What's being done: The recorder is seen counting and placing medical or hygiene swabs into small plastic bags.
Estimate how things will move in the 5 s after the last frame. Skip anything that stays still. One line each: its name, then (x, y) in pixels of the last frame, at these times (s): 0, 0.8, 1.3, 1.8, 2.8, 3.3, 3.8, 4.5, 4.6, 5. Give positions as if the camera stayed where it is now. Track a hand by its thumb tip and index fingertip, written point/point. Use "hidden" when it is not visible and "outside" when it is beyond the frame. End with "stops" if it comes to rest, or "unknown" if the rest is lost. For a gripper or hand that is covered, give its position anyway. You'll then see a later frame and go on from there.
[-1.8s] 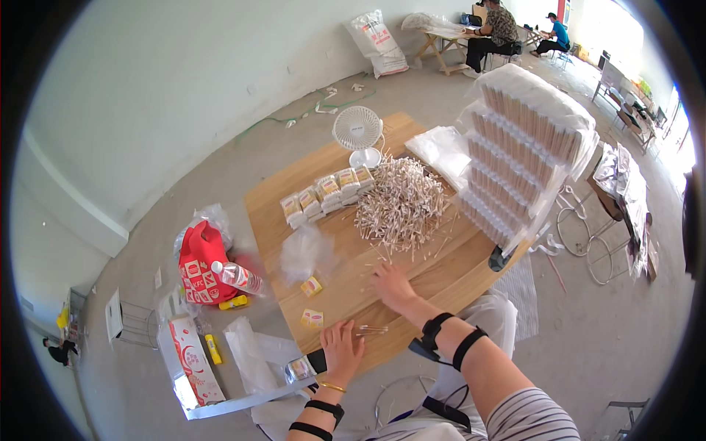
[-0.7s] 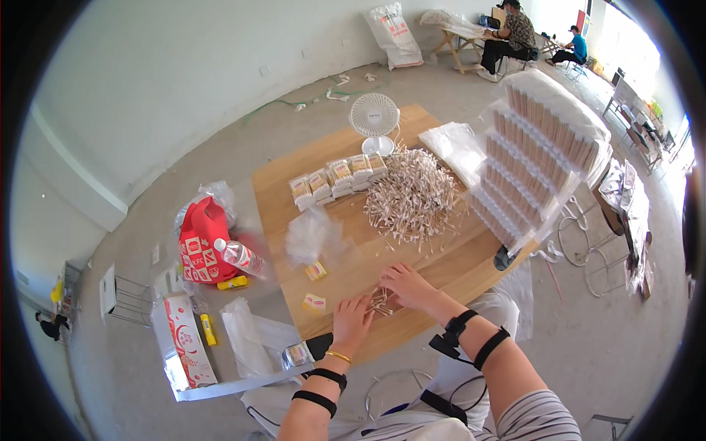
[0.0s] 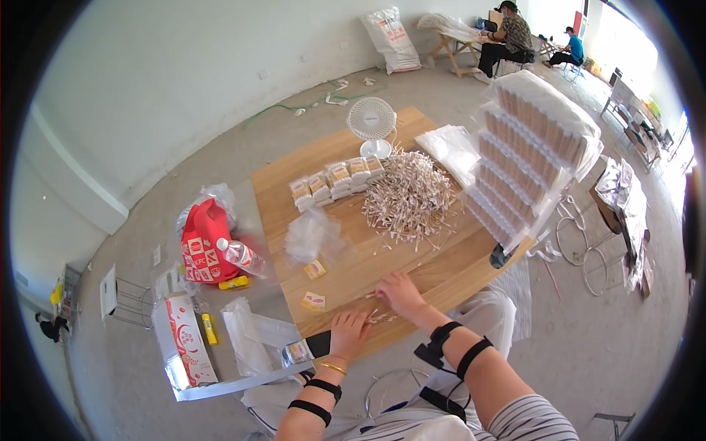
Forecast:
first bunch of cotton swabs: (381, 316) (377, 313) (378, 310) (366, 311) (358, 313) (349, 317) (349, 317) (350, 311) (353, 312) (354, 318)
left hand: (367, 326)/(366, 309) (368, 328)/(359, 304) (367, 326)/(364, 302) (367, 325)/(357, 300) (352, 334)/(341, 307) (346, 341)/(337, 337) (346, 341)/(342, 338) (366, 326)/(342, 301) (369, 329)/(345, 304) (374, 341)/(351, 316)
right hand: (381, 296)/(381, 292) (380, 277)/(378, 273) (384, 284)/(380, 281) (368, 300)/(366, 297) (373, 294)/(368, 291) (389, 293)/(386, 291) (385, 297)/(383, 295) stops

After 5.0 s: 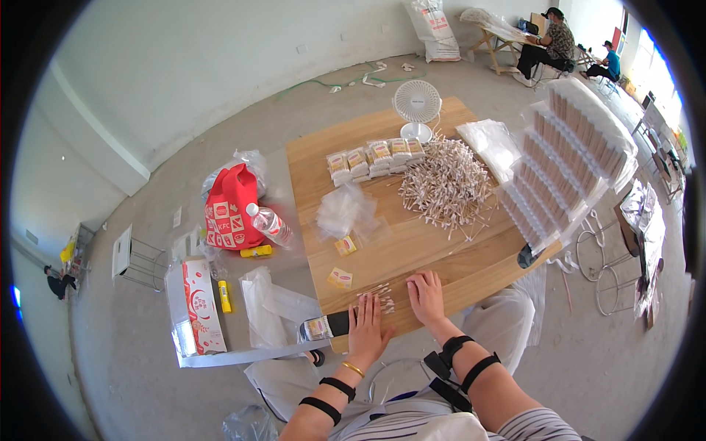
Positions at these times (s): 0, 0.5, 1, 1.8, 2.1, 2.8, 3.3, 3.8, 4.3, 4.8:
right hand: (410, 283)/(410, 281) (409, 284)/(410, 281) (409, 283)/(410, 280) (376, 286)/(371, 274) (379, 290)/(372, 277) (392, 290)/(385, 278) (402, 286)/(396, 272) (382, 282)/(376, 271) (412, 285)/(411, 269) (410, 285)/(411, 270)

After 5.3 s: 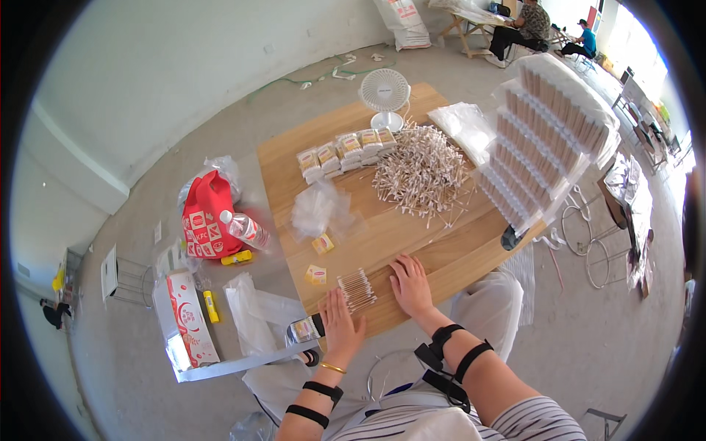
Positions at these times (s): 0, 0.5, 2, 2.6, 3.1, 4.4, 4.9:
first bunch of cotton swabs: (356, 290) (357, 291) (367, 300) (365, 303) (361, 308) stops
left hand: (366, 317)/(339, 290) (366, 327)/(346, 301) (384, 321)/(360, 295) (366, 320)/(338, 296) (370, 319)/(343, 297) (351, 296)/(353, 281) (352, 303)/(352, 291)
right hand: (393, 278)/(393, 263) (364, 291)/(360, 286) (374, 291)/(368, 288) (379, 318)/(376, 283) (365, 322)/(364, 289) unknown

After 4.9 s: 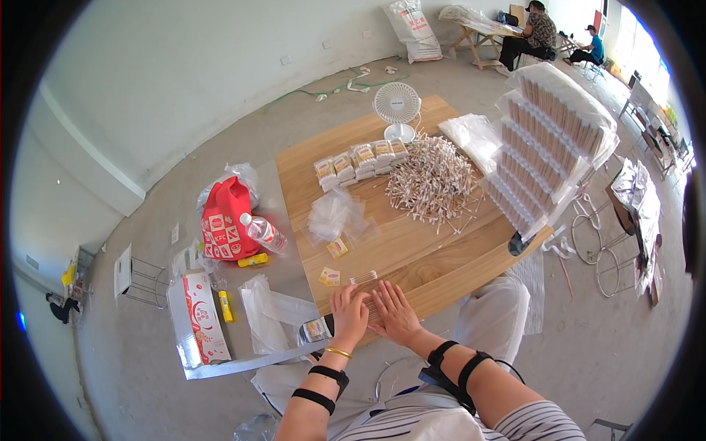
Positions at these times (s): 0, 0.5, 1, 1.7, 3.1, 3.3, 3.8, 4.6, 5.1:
first bunch of cotton swabs: (370, 309) (371, 308) (343, 319) (335, 323) hidden hidden hidden hidden hidden
second bunch of cotton swabs: (363, 278) (363, 278) (363, 278) (363, 278) (365, 285) (371, 293) (376, 292) stops
left hand: (363, 305)/(362, 294) (343, 309)/(321, 295) (303, 316)/(312, 329) (300, 317)/(310, 325) (378, 299)/(362, 275) (384, 313)/(369, 287) (394, 321)/(378, 293) (393, 312)/(379, 287) (394, 310)/(377, 285)
right hand: (368, 325)/(375, 291) (372, 324)/(377, 290) (351, 330)/(349, 302) (334, 339)/(341, 305) (420, 227)/(421, 216) (406, 238)/(406, 233) (403, 271)/(392, 253) (404, 263)/(401, 260) (390, 277)/(387, 269)

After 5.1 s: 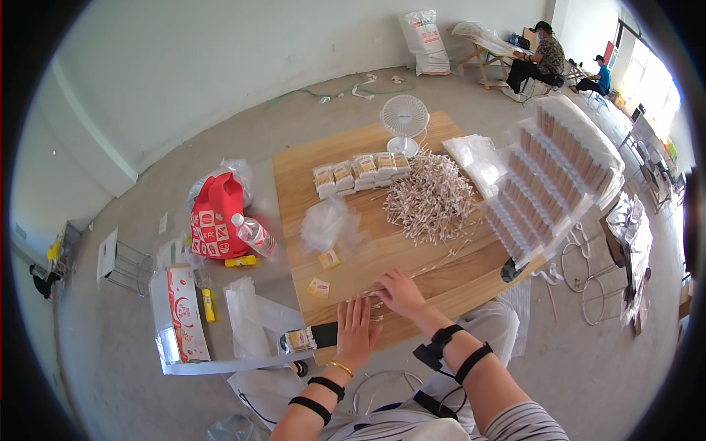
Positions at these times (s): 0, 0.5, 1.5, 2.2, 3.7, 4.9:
right hand: (380, 292)/(378, 284) (415, 275)/(416, 273) (375, 288)/(375, 286) (372, 291)/(366, 284) (391, 289)/(388, 284) (364, 333)/(367, 300)

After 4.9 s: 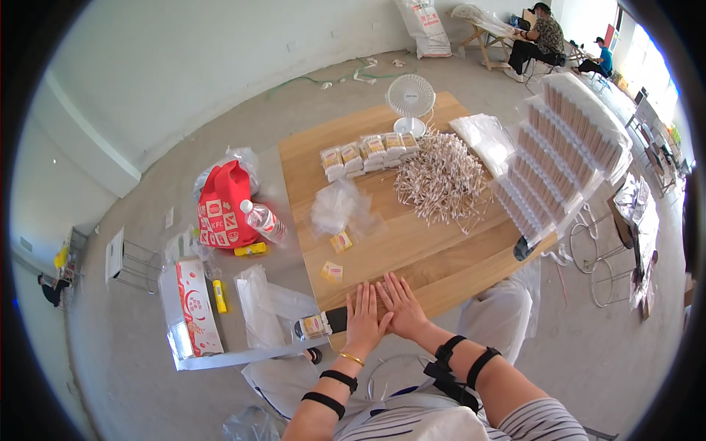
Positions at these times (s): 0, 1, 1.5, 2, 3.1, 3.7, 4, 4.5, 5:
second bunch of cotton swabs: (377, 303) (377, 296) (376, 299) (376, 299) (381, 299) (379, 299) (373, 301) (351, 314) (331, 322)
left hand: (390, 312)/(366, 285) (383, 319)/(363, 292) (383, 322)/(364, 293) (387, 318)/(368, 292) (387, 317)/(367, 294) (385, 311)/(360, 287) (384, 312)/(357, 289) (290, 316)/(296, 320) (295, 311)/(309, 318)
right hand: (377, 318)/(379, 283) (457, 243)/(455, 232) (450, 226)/(450, 224) (372, 281)/(372, 280) (390, 284)/(387, 281) (389, 316)/(390, 283) (377, 316)/(381, 284) (360, 324)/(359, 294) (338, 335)/(335, 305)

